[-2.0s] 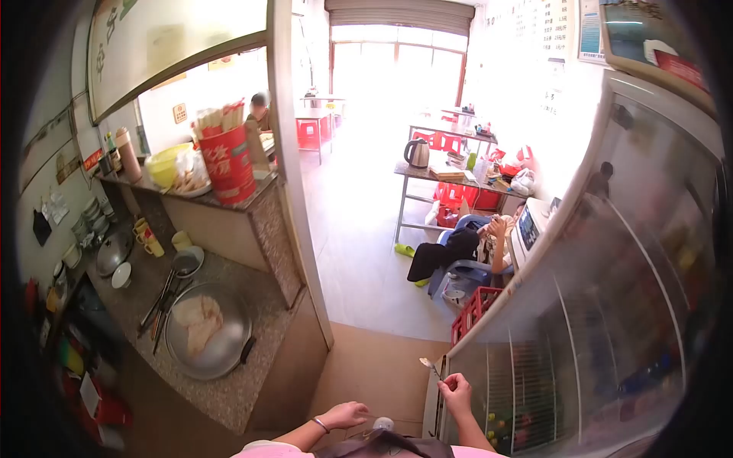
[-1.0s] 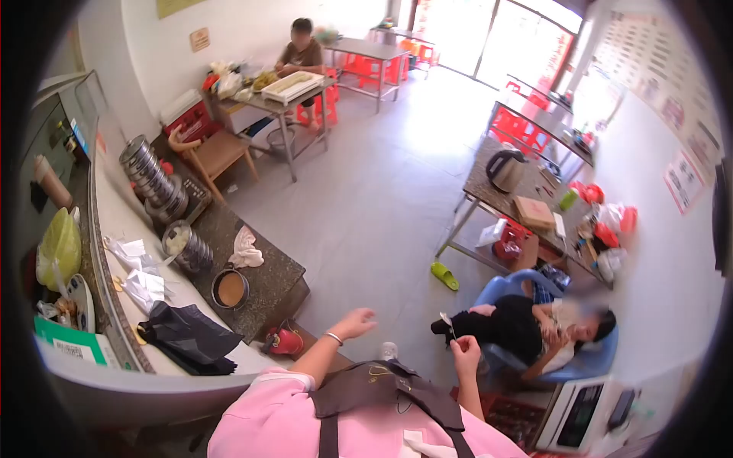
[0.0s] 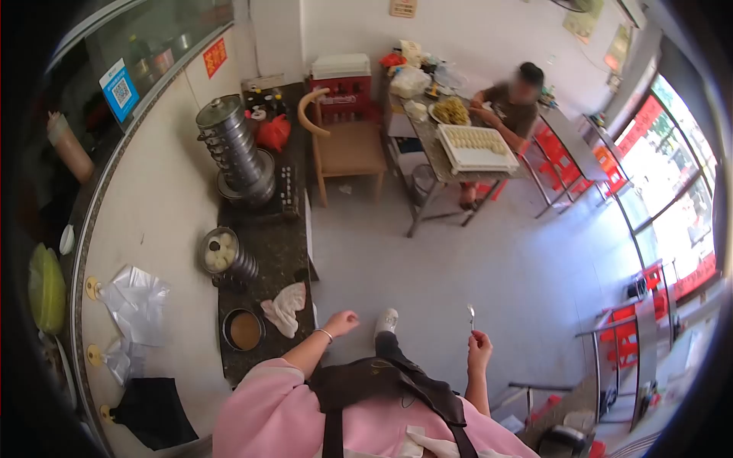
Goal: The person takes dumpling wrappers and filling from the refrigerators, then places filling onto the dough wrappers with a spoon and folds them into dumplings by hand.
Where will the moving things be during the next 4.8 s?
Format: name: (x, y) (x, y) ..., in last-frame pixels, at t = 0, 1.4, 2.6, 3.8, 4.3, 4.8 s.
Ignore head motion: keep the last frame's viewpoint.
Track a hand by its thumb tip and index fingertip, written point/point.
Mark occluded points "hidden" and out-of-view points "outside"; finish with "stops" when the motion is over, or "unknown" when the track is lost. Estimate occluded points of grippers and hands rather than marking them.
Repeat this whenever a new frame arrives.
metal spoon: (472, 318) (426, 128) (434, 127) hidden (435, 119) (435, 119)
left hand: (354, 323)/(352, 318) (363, 135)/(362, 136) (413, 111)/(423, 110) (410, 100)/(415, 97) (395, 94)/(399, 80) (396, 90)/(403, 78)
right hand: (469, 335)/(470, 332) (426, 133)/(427, 131) (435, 127)/(435, 128) (431, 121)/(434, 119) stops

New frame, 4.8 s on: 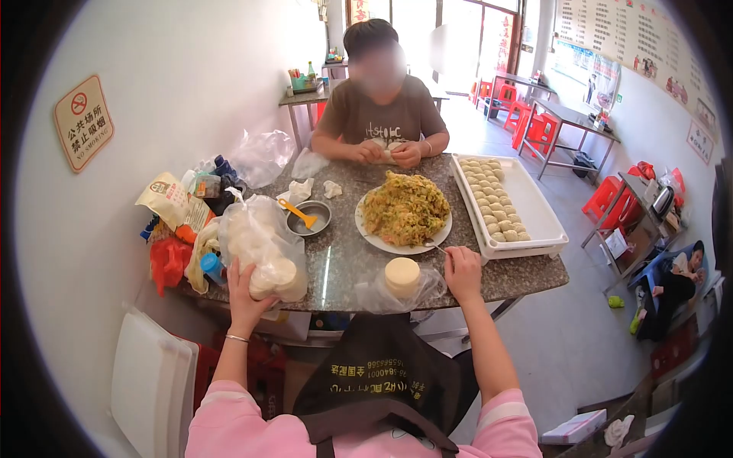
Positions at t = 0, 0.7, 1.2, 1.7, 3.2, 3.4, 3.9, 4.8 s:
metal spoon: (438, 246) (440, 248) (442, 249) (445, 250) (449, 256) stops
left hand: (275, 300)/(254, 266) (330, 285)/(327, 260) (396, 276)/(392, 261) (395, 277)/(392, 264) (400, 299)/(398, 266) (395, 299)/(396, 266) (397, 295)/(399, 262) (392, 295)/(389, 267)
right hand: (448, 257)/(449, 252) (449, 254)/(448, 250) (447, 252)/(448, 252) (446, 254)/(446, 251) (414, 276)/(420, 254) (406, 279)/(412, 253) stops

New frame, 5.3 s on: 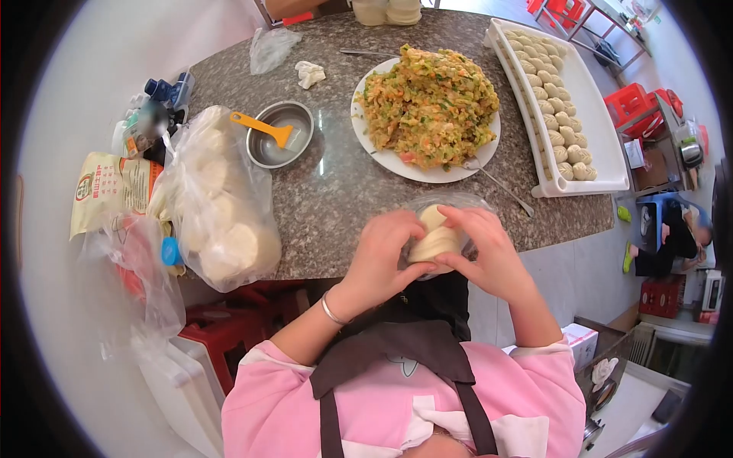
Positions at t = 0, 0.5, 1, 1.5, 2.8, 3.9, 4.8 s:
stack of round dumpling wrappers: (435, 242) (437, 230) (436, 230) (430, 225) (419, 223) (383, 218) (325, 229)
left hand: (431, 266)/(422, 232) (444, 254)/(435, 217) (441, 242)/(434, 214) (440, 249)/(434, 218) (431, 242)/(421, 203) (401, 238)/(393, 216) (325, 223)/(334, 209)
right hand: (444, 257)/(446, 213) (453, 250)/(455, 217) (450, 235)/(451, 211) (437, 236)/(446, 209) (432, 222)/(438, 197) (398, 220)/(404, 198) (254, 135)/(261, 120)

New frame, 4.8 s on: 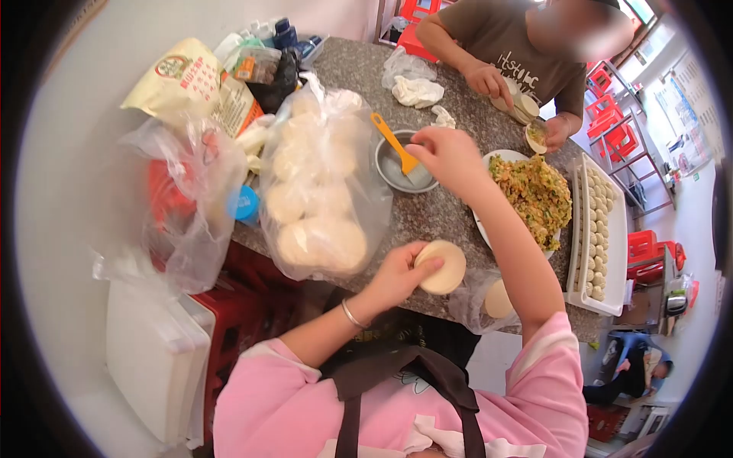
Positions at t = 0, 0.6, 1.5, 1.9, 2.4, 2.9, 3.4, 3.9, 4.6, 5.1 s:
metal spoon: (544, 281) (544, 281) (544, 281) (544, 281) (544, 281) (544, 281) (544, 281) (544, 281) (546, 281) (527, 272)
stack of round dumpling wrappers: (440, 267) (427, 239) (438, 237) (422, 237) (423, 270) (502, 303) (483, 312) stops
orange pastry brush: (396, 145) (451, 144) (511, 223) (497, 212) (421, 185) stops
single round dumpling wrapper: hidden hidden hidden hidden hidden hidden hidden (506, 316) (484, 264) (504, 265)
left hand: (442, 262)/(445, 253) (426, 229)/(431, 224) (441, 229)/(446, 219) (433, 241)/(431, 222) (438, 275)/(437, 256) (521, 296)/(522, 279) (504, 306)/(503, 288) (503, 314)/(508, 302) (483, 246)/(490, 246) (500, 245)/(513, 244)
right hand: (413, 154)/(420, 145) (446, 150)/(449, 143) (514, 220)/(508, 218) (500, 207)/(494, 207) (455, 198)/(451, 169) (522, 313)/(525, 301) (517, 311)/(521, 302) (521, 314)/(527, 306) (553, 305)/(554, 292) (532, 293)/(533, 281)

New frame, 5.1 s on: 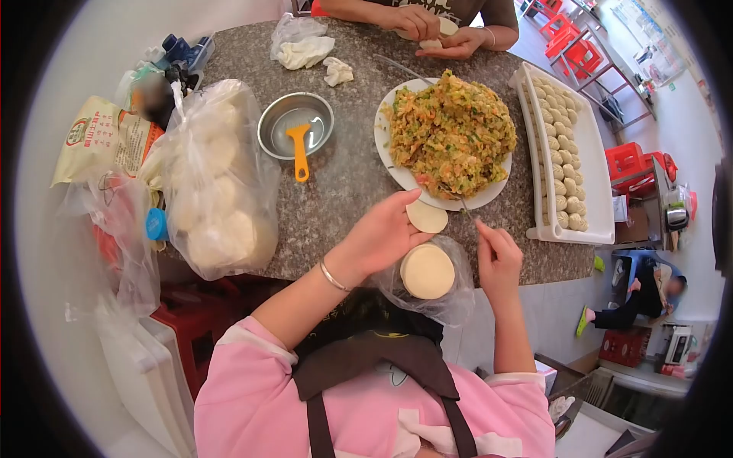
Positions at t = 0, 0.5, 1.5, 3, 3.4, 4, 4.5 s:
metal spoon: (470, 214) (450, 221) (456, 208) stops
single round dumpling wrapper: (426, 214) (418, 208) (401, 202) (390, 192) (389, 193) (440, 229) (438, 236)
left hand: (412, 192)/(435, 186) (398, 183)/(425, 180) (380, 186)/(404, 181) (375, 183)/(395, 172) (397, 207)/(395, 175) (431, 249)/(433, 213) (433, 251)/(442, 232)
right hand: (483, 239)/(479, 225) (472, 242)/(466, 228) (469, 233)/(462, 221) (471, 236)/(466, 222) (472, 239)/(468, 225) (455, 241)/(457, 226) (452, 241)/(456, 235)

